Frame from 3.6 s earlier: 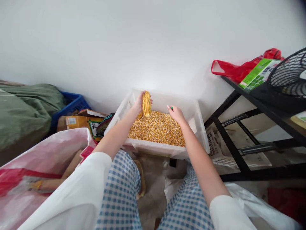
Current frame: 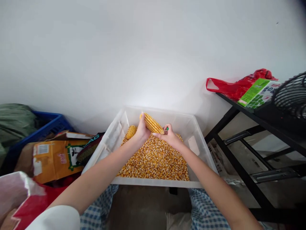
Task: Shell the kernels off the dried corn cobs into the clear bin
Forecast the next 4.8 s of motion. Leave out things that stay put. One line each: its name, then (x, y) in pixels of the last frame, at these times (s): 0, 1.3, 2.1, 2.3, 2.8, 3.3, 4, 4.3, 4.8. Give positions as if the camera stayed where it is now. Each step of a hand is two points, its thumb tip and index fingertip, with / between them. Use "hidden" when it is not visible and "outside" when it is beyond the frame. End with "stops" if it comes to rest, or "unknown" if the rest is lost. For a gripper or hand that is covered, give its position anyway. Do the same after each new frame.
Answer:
dried yellow corn cob: (153, 125) (151, 131) (150, 131) (151, 133) (151, 133) (151, 134) (149, 135) (150, 138) (155, 137)
left hand: (143, 113)/(151, 116) (151, 116)/(158, 123) (149, 116)/(156, 121) (150, 116)/(159, 122) (154, 118)/(159, 122) (154, 118)/(159, 122) (160, 124)/(158, 125) (161, 126)/(159, 128) (158, 121)/(160, 125)
right hand: (158, 135)/(165, 129) (166, 129)/(163, 130) (167, 129)/(164, 129) (167, 129)/(163, 128) (168, 128)/(164, 131) (167, 129)/(164, 132) (167, 130)/(165, 135) (167, 131)/(166, 136) (165, 129)/(163, 135)

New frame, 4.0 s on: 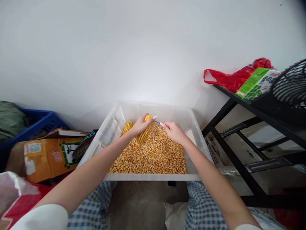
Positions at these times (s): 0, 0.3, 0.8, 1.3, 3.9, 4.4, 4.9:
green-handled screwdriver: (163, 125) (163, 126) (160, 124) (162, 124) (151, 127) (151, 127) (158, 125)
left hand: (155, 119)/(153, 120) (156, 120)/(155, 123) (153, 115)/(156, 120) (154, 115)/(155, 121) (145, 111)/(150, 117) (145, 110)/(151, 116) (151, 113)/(157, 117)

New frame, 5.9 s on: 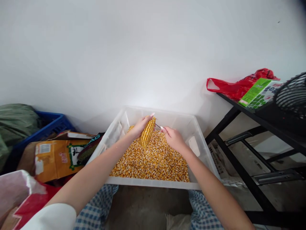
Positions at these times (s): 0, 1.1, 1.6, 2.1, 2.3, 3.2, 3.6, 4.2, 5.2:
green-handled screwdriver: (163, 129) (166, 133) (167, 133) (167, 133) (169, 128) (168, 130) (168, 131) (168, 132) (162, 131)
left hand: (152, 116)/(156, 121) (158, 124)/(158, 128) (158, 125)/(157, 128) (160, 124)/(159, 129) (157, 119)/(160, 127) (159, 120)/(160, 127) (159, 121)/(159, 127) (161, 125)/(158, 129) (151, 117)/(156, 124)
right hand: (163, 130)/(161, 133) (164, 133)/(166, 138) (164, 132)/(166, 139) (164, 132)/(166, 139) (168, 128)/(168, 134) (166, 130)/(168, 137) (165, 130)/(168, 137) (164, 131)/(169, 138) (161, 130)/(161, 137)

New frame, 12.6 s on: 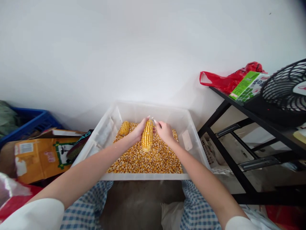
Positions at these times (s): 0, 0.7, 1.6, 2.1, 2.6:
green-handled screwdriver: (157, 123) (158, 125) (152, 131) (159, 125) (160, 123)
right hand: (157, 122)/(158, 128) (155, 123)/(158, 131) (152, 128)/(152, 132) (156, 124)/(159, 130) (155, 124)/(157, 127)

